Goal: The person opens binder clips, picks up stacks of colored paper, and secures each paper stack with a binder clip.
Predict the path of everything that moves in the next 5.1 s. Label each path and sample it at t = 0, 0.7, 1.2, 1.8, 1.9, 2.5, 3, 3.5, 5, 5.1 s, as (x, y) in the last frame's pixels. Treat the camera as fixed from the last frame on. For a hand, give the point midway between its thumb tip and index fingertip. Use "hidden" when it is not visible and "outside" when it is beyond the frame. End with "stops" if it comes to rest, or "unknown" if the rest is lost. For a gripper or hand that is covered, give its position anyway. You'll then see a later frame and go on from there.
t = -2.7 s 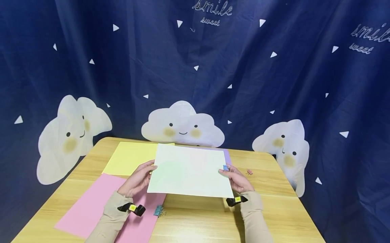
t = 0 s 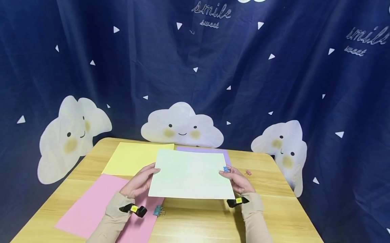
light green paper stack with blue clip: (191, 174) (196, 180) (200, 185) (205, 196) (207, 199) (208, 205) (208, 208) stops
left hand: (160, 167) (163, 171) (165, 175) (172, 186) (170, 188) (170, 195) (171, 196) (171, 196) (167, 192) (166, 191)
right hand: (220, 170) (229, 172) (233, 177) (238, 185) (237, 187) (239, 193) (238, 196) (238, 195) (246, 196) (247, 196)

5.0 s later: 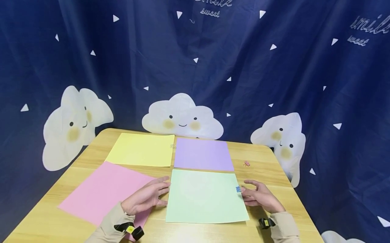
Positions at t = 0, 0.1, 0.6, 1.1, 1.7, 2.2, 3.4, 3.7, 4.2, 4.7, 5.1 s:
left hand: (166, 182) (165, 181) (164, 176) (169, 170) (174, 158) (177, 154) (185, 155) (185, 157) (187, 160) stops
right hand: (243, 186) (244, 187) (249, 183) (249, 174) (242, 162) (243, 160) (249, 160) (248, 162) (245, 165) stops

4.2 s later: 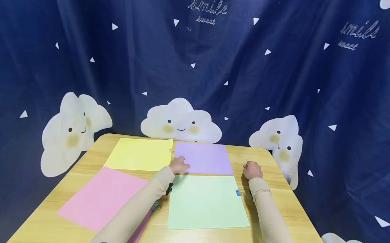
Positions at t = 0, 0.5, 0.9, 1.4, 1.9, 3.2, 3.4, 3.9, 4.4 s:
left hand: (185, 164) (183, 163) (185, 165) (184, 161) (181, 164) (182, 164) (180, 161) (176, 158) (179, 162)

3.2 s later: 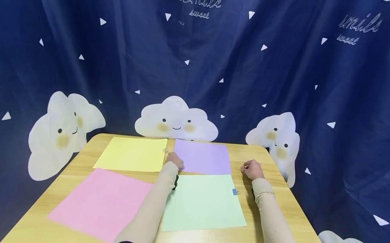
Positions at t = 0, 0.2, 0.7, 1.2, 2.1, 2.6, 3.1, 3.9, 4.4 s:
left hand: (177, 164) (175, 161) (171, 158) (174, 162) (174, 162) (173, 163) (174, 162) (172, 159) (172, 157)

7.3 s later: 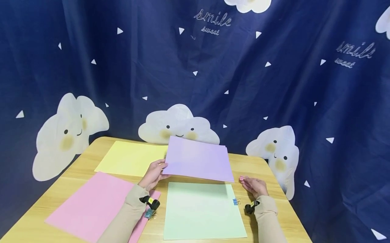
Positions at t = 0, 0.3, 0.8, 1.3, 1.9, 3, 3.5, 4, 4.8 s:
pink binder clip: (242, 179) (242, 178) (242, 177) (241, 173) (238, 167) (232, 164) (231, 164) stops
right hand: (244, 179) (244, 179) (245, 179) (243, 174) (242, 169) (237, 167) stops

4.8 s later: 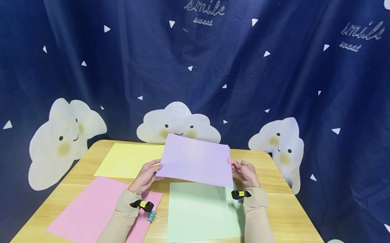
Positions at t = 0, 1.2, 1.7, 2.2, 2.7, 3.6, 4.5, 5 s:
right hand: (237, 165) (230, 161) (230, 160) (230, 160) (228, 160) (225, 162) stops

